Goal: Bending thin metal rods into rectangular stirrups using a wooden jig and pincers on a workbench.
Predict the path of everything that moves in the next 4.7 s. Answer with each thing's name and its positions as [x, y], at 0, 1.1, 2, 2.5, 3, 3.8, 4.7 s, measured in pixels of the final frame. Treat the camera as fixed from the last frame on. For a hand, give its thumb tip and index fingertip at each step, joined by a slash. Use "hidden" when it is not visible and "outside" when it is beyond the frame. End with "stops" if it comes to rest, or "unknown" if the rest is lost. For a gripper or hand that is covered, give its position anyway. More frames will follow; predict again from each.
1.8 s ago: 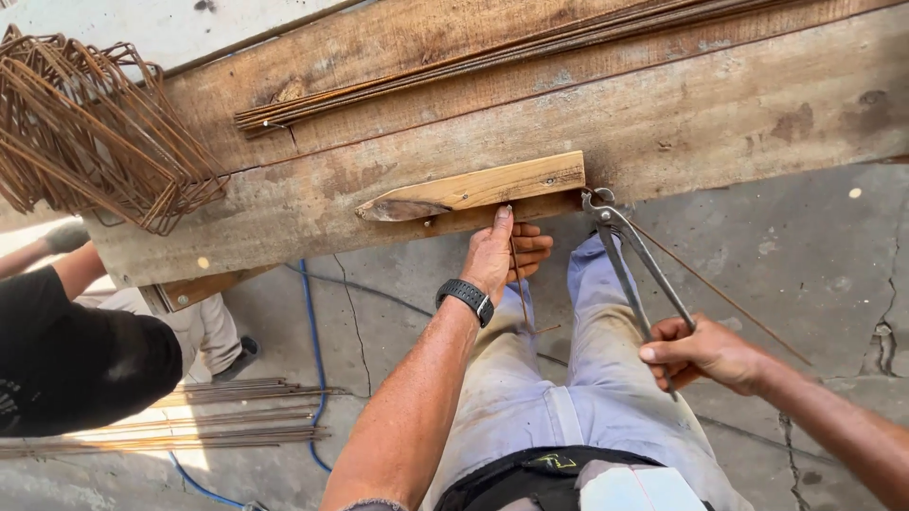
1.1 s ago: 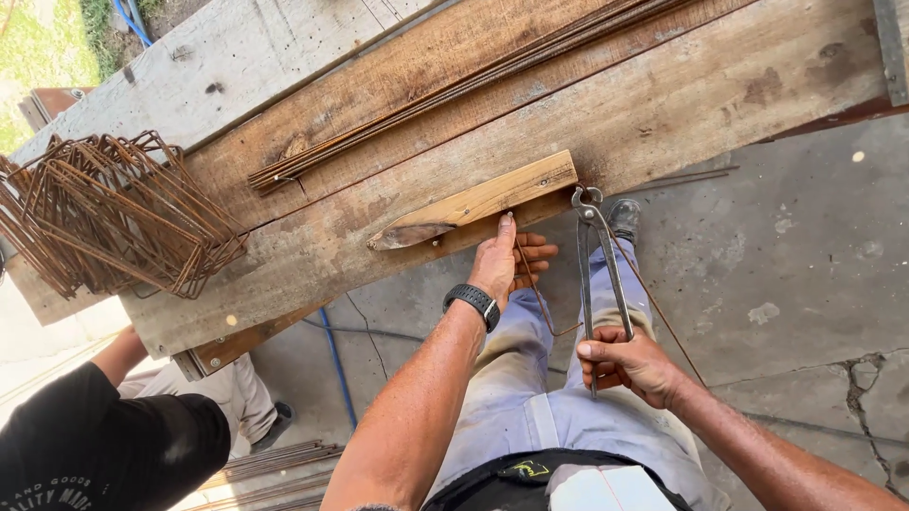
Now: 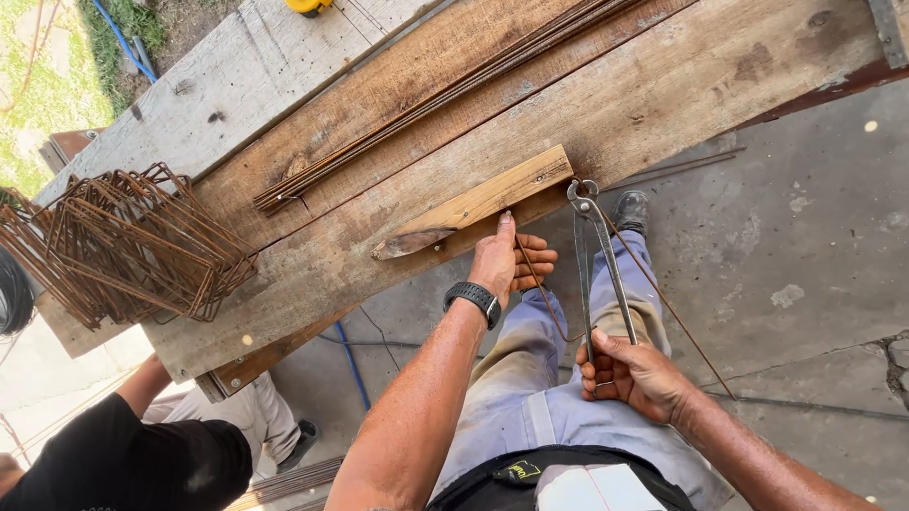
steel pincers: [596, 270] [574, 268] [566, 265] [593, 283] [625, 196] [616, 185] [651, 141]
left hand: [506, 214]/[544, 245] [506, 212]/[545, 244] [503, 213]/[542, 242] [503, 214]/[539, 244] [503, 218]/[533, 247] [504, 217]/[530, 246] [509, 219]/[529, 231]
right hand: [596, 333]/[579, 360] [550, 338]/[536, 356] [542, 335]/[524, 344] [591, 369]/[561, 343] [619, 268]/[623, 268] [614, 258]/[618, 260] [630, 252]/[637, 243]

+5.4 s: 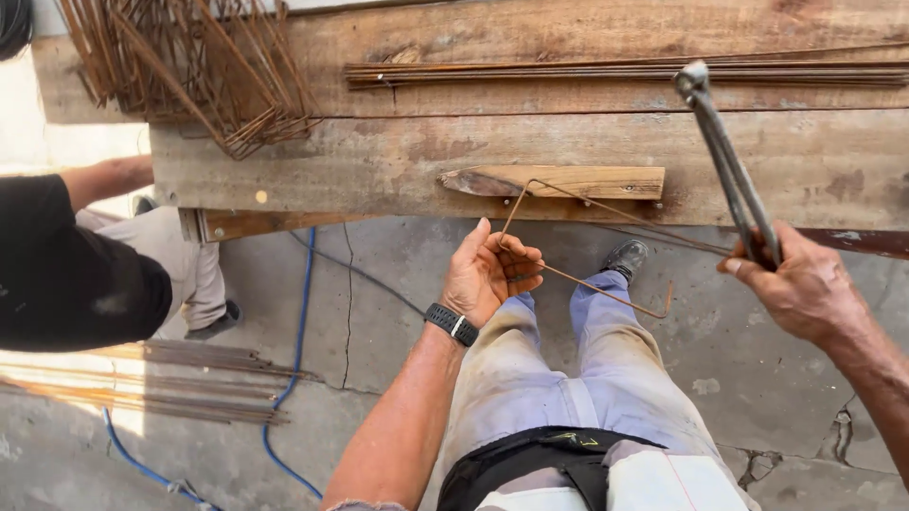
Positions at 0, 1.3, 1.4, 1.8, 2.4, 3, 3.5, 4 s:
steel pincers: [729, 168] [795, 235] [792, 258] [772, 256] [776, 251] [756, 257] [690, 287] [653, 291]
thin rusty metal rod: [534, 182] [579, 233] [581, 232] [584, 230] stops
left hand: [485, 221]/[518, 250] [507, 204]/[532, 235] [508, 204]/[530, 234] [509, 203]/[528, 233] [512, 203]/[527, 234] [514, 202]/[522, 236] stops
right hand: [726, 268]/[743, 261] [831, 273]/[823, 306] [833, 292]/[813, 295] [831, 277]/[786, 286] [827, 257]/[790, 273] [807, 320]/[839, 307] [689, 367]/[702, 371] [616, 358]/[619, 360]

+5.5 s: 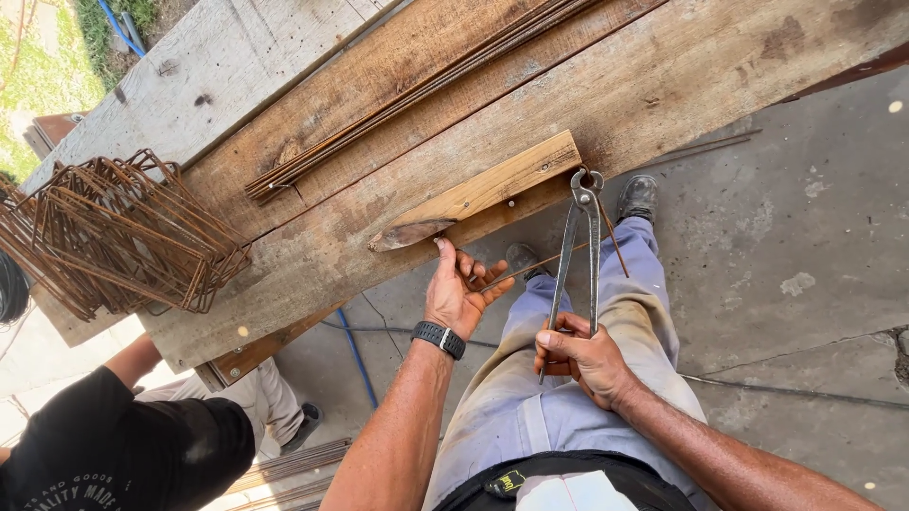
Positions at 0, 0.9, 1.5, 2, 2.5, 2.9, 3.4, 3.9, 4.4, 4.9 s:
steel pincers: [577, 263] [570, 261] [576, 264] [662, 211] [623, 189] [582, 213] [544, 110] [546, 106] [602, 95] [729, 176]
thin rusty metal rod: [523, 231] [522, 235] [522, 232] [522, 235] [504, 240] [550, 265] [564, 256] [568, 259] [569, 252] [565, 246]
left hand: [438, 240]/[465, 270] [438, 241]/[467, 271] [435, 243]/[468, 268] [438, 246]/[468, 261] [437, 266]/[453, 270] [490, 273]/[514, 267] [507, 231]/[529, 248] [507, 225]/[527, 250] [509, 222]/[530, 230] [508, 219]/[528, 226]
right hand: [538, 337]/[545, 332] [523, 333]/[528, 328] [556, 331]/[540, 309] [646, 272]/[664, 290] [609, 262]/[623, 268] [636, 281]/[658, 281] [593, 171]/[601, 151] [593, 164]/[593, 135] [653, 145]/[664, 119] [783, 184]/[745, 196]

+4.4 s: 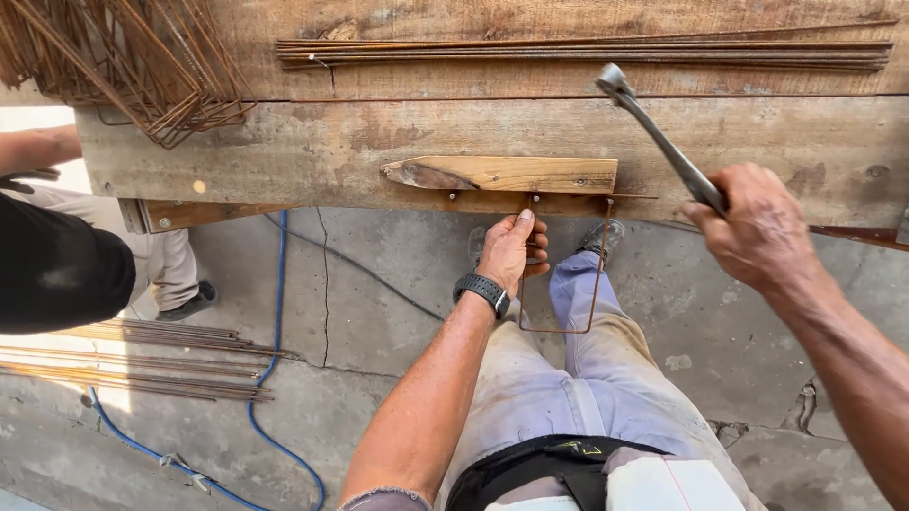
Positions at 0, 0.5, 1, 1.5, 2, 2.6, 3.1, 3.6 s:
steel pincers: [668, 146] [726, 265] [729, 249] [740, 240] [694, 272] [587, 286] [557, 275] [562, 272]
left hand: [528, 212]/[542, 228] [529, 208]/[543, 223] [532, 207]/[546, 222] [531, 207]/[545, 222] [536, 208]/[547, 225] [533, 211]/[543, 233] [532, 211]/[542, 238] [534, 215]/[543, 253]
right hand: [685, 210]/[703, 193] [765, 292]/[728, 286] [759, 263]/[722, 274] [761, 249]/[742, 279] [704, 339]/[723, 328] [539, 331]/[545, 340] [499, 300]/[502, 303] [509, 303]/[498, 299]

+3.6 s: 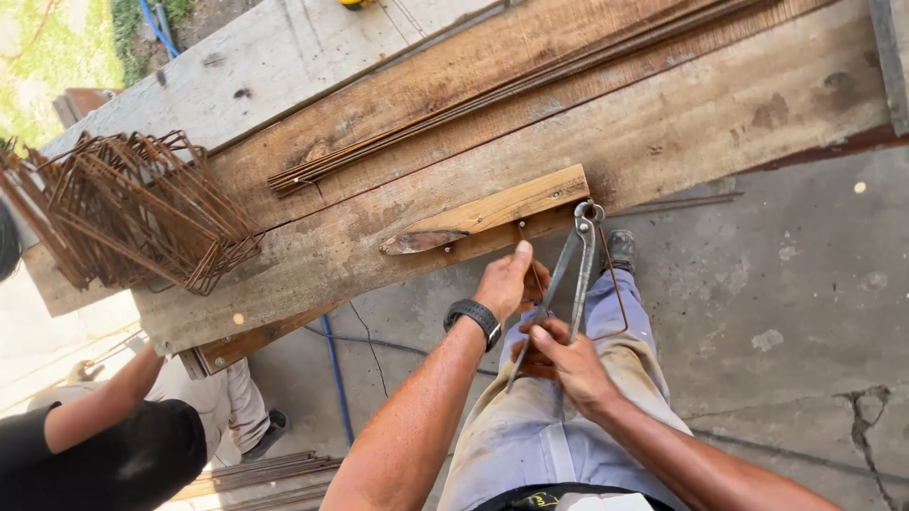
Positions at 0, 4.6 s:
steel pincers: [570, 284] [694, 144]
left hand: [526, 242]/[548, 273] [348, 197]/[350, 190]
right hand: [531, 329]/[521, 330] [771, 183]/[766, 159]

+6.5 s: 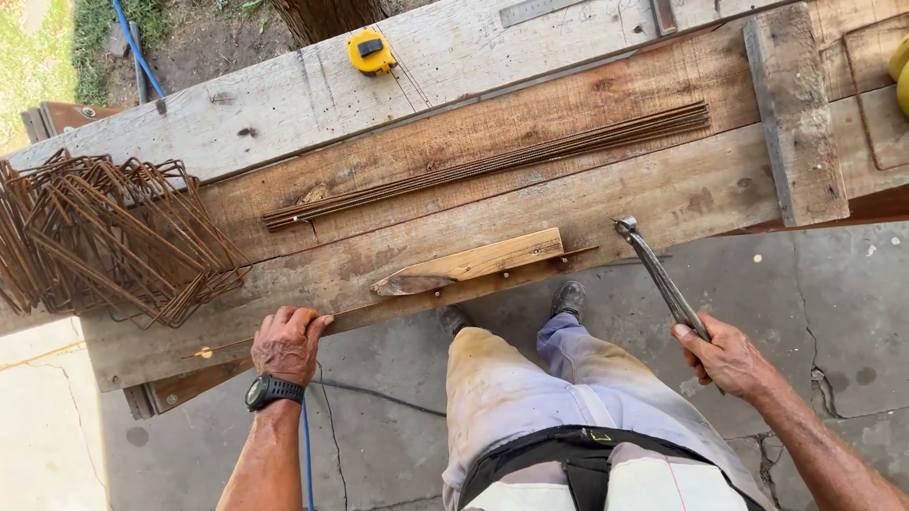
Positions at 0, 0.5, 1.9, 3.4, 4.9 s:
steel pincers: [663, 287] [669, 284] [673, 283] [600, 331] [539, 328]
thin rusty metal rod: [391, 301] [400, 299] [409, 293] [410, 296] [416, 299]
left hand: [329, 318]/[315, 318] [327, 319]/[312, 319] [398, 297]/[368, 301] [399, 297]/[371, 303] [406, 298]/[376, 308]
right hand: [679, 327]/[689, 348] [683, 324]/[695, 343] [695, 294]/[668, 301] [599, 393]/[601, 390] [493, 363]/[495, 363]

